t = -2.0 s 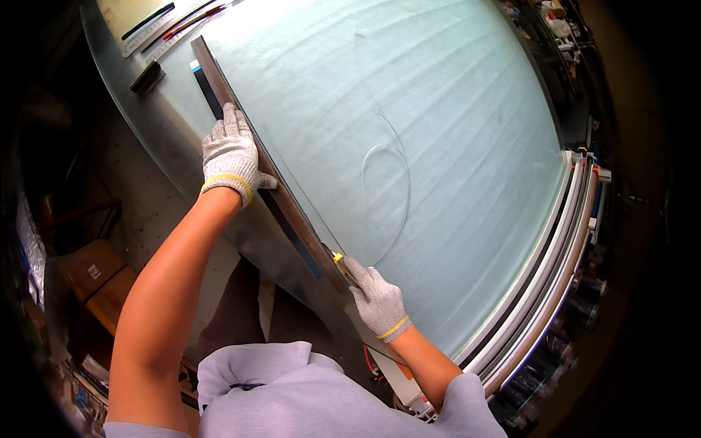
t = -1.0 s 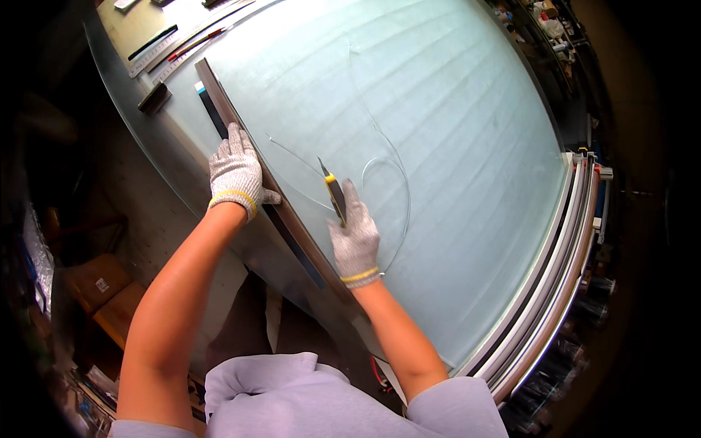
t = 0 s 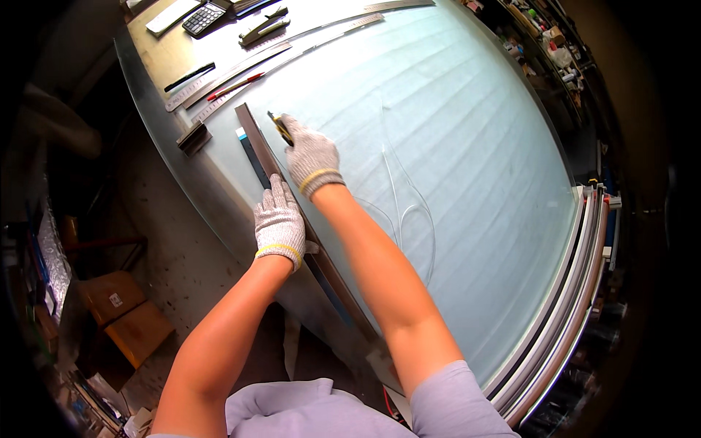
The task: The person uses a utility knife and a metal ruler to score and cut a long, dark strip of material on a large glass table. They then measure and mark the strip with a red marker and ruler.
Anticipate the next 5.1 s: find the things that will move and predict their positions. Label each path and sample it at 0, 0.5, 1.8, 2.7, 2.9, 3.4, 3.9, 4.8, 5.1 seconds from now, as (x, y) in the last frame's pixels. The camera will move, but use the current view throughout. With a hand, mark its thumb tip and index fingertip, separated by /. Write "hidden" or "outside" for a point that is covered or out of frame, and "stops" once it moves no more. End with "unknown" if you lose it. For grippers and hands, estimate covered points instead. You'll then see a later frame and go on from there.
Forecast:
yellow and black utility knife: (282, 128) (267, 138) (347, 166) (417, 238) (464, 258) (481, 291) stops
thin clear film trimmings: (403, 214) (403, 214) (403, 214) (403, 214) (403, 214) (428, 229) (398, 243) (165, 325) (111, 371)
left hand: (311, 251)/(281, 182) (309, 242)/(290, 189) (311, 254)/(279, 183) (335, 225)/(327, 195) (332, 202)/(323, 203) (371, 263)/(367, 242) (355, 286)/(356, 272) (143, 338)/(149, 333) (105, 379)/(108, 378)
right hand: (294, 146)/(289, 120) (276, 153)/(271, 128) (344, 187)/(352, 161) (416, 257)/(418, 227) (457, 266)/(464, 244) (411, 244)/(428, 240) (386, 247)/(393, 248) (424, 341)/(424, 333) (284, 370)/(284, 364)

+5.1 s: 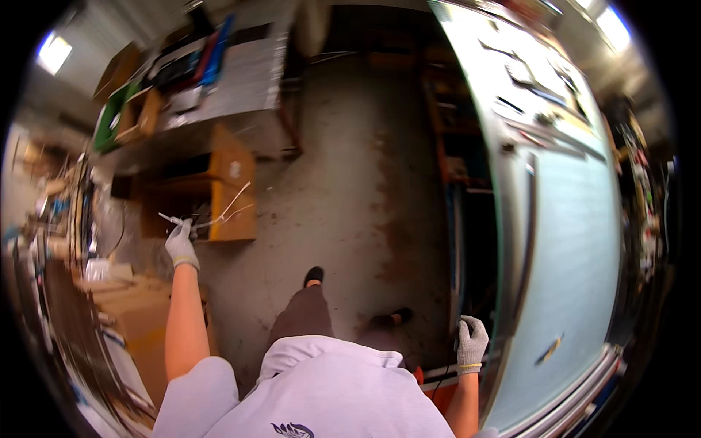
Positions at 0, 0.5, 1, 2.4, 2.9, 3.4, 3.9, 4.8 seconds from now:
long brown metal straightedge: (530, 241) (530, 241) (530, 241) (532, 245) (526, 87) (542, 100) stops
long dark strip with white and blue end: (528, 237) (528, 237) (528, 237) (528, 237) (527, 228) (520, 242) (549, 237) (521, 281)
thin clear film trimmings: (208, 219) (145, 217) hidden hidden hidden hidden hidden hidden
left hand: (186, 219)/(189, 221) (142, 212)/(144, 214) (170, 213)/(168, 215) (509, 183)/(520, 174) (459, 83)/(449, 78) (508, 129)/(517, 121) (498, 150)/(511, 147) (529, 201)/(543, 188)
right hand: (462, 323)/(463, 318) (415, 289)/(417, 284) (429, 317)/(430, 315) (520, 352)/(518, 350) (512, 246)/(525, 247) (506, 254)/(517, 252) (527, 255)/(534, 254) (514, 303)/(522, 303)

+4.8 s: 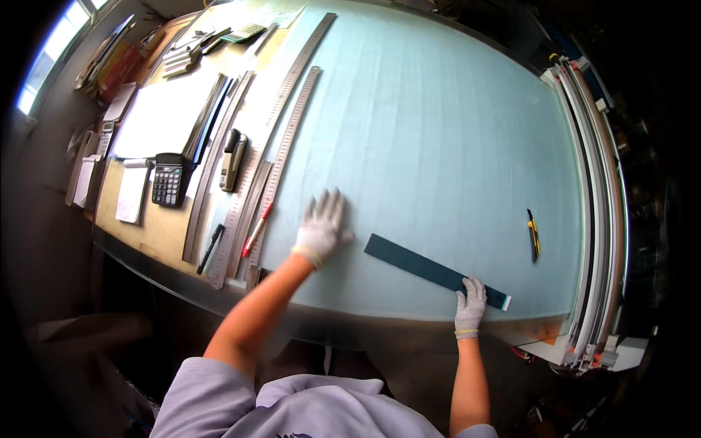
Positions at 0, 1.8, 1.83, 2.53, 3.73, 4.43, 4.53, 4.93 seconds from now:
long dark strip with white and blue end: (440, 275) (384, 230) (384, 230) (384, 230) (384, 230) (378, 267) stops
steel ruler with red numbers: (280, 164) (280, 164) (280, 164) (282, 169) (334, 275) (236, 201) stops
red and white marker: (257, 230) (364, 282) (343, 293) (471, 293) (336, 280) (296, 248) stops
left hand: (348, 237)/(338, 198) (255, 239)/(247, 222) (257, 237)/(249, 219) (250, 254)/(244, 237) (258, 315)/(257, 303) (238, 282)/(225, 258) stops
right hand: (458, 292)/(465, 281) (370, 285)/(370, 266) (349, 291)/(347, 272) (454, 289)/(473, 280) (338, 296)/(335, 275) (307, 260)/(307, 246) stops

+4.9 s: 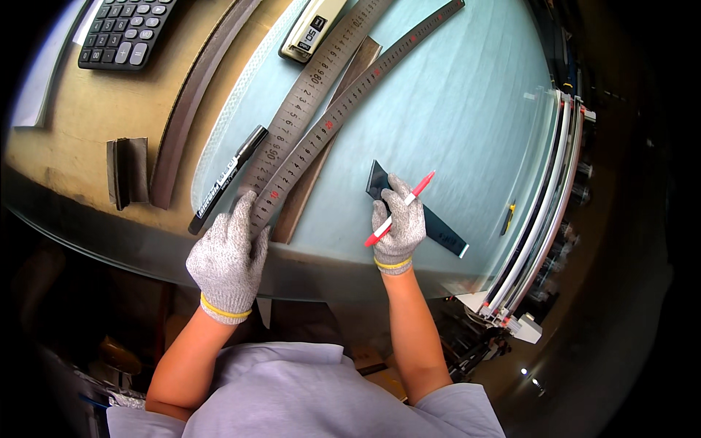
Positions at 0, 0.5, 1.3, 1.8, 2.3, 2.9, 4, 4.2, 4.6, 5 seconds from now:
long dark strip with white and blue end: (427, 221) (429, 223) (429, 223) (415, 214) (391, 206) stops
steel ruler with red numbers: (342, 107) (343, 108) (343, 111) (357, 102) (439, 261) (436, 229) (445, 229) (425, 225) (451, 236) (440, 231)
red and white marker: (400, 209) (408, 210) (407, 209) (459, 229) (512, 273) (497, 259) (512, 260) (494, 276) (519, 279) (509, 268)
left hand: (259, 230)/(250, 187) (258, 230)/(249, 188) (251, 232)/(250, 189) (249, 228)/(245, 192) (336, 266)/(340, 236) (343, 228)/(355, 193) (327, 222)/(360, 183) (329, 217)/(359, 182) (326, 214)/(355, 181) (319, 209)/(350, 177)
right hand: (375, 199)/(385, 191) (379, 198)/(385, 190) (381, 197)/(387, 192) (364, 198)/(384, 187) (448, 259)/(454, 245) (432, 248)/(445, 235) (431, 243)/(443, 232) (411, 263)/(422, 256) (453, 256)/(464, 251) (446, 249)/(458, 241)

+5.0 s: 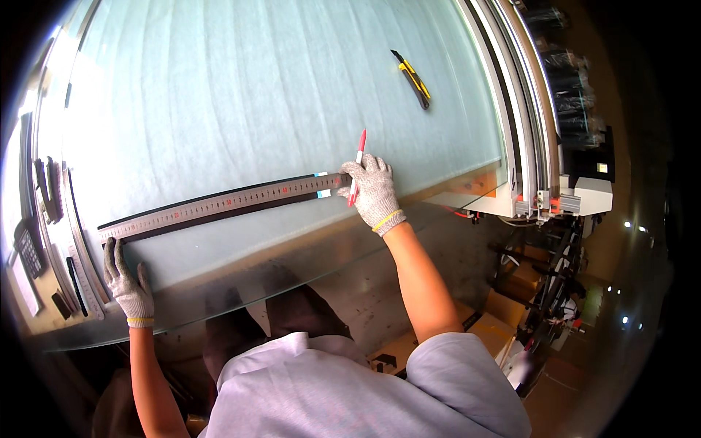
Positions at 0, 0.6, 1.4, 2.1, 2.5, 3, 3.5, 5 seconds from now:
long dark strip with white and blue end: (210, 208) (210, 208) (208, 192) (199, 219) (205, 222) (212, 225) (215, 215) (207, 217)
steel ruler with red numbers: (241, 199) (246, 194) (322, 72) (336, 78) (342, 80) stops
red and white marker: (357, 168) (355, 163) (389, 112) stops
short brown metal straightedge: (79, 239) (79, 239) (79, 239) (79, 239) (79, 239) (79, 239) (83, 233) (303, 173)
left hand: (133, 264)/(116, 238) (136, 264)/(118, 238) (120, 186)/(92, 172) (200, 233)/(206, 193) (162, 278)/(137, 254) (154, 273)/(135, 253) (99, 258)/(86, 252) (278, 181)/(279, 169)
right hand: (339, 192)/(343, 172) (343, 182)/(345, 169) (285, 253)/(284, 241) (323, 189)/(329, 176) (286, 193)/(275, 158) (306, 196)/(304, 169) (305, 189)/(302, 164) (323, 242)/(327, 218)

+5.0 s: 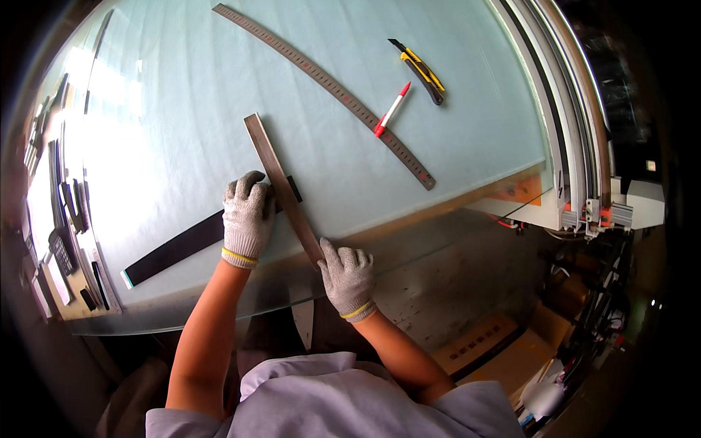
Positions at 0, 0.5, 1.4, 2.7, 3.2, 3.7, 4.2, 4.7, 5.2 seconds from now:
yellow and black utility knife: (419, 72) (419, 72) (419, 72) (413, 67) (384, 147) (311, 208) (329, 241) stops
left hand: (269, 198)/(268, 186) (283, 207)/(274, 166) (282, 207)/(272, 165) (288, 220)/(262, 146) (286, 218)/(263, 145) (277, 213)/(262, 142) (273, 212)/(264, 144) unknown
right hand: (320, 262)/(323, 237) (323, 261)/(322, 239) (323, 261)/(322, 238) (414, 94)/(430, 78) (374, 172)/(384, 150) (319, 223)/(315, 186) (334, 255)/(330, 217) (340, 266)/(334, 229) (339, 264)/(334, 228)

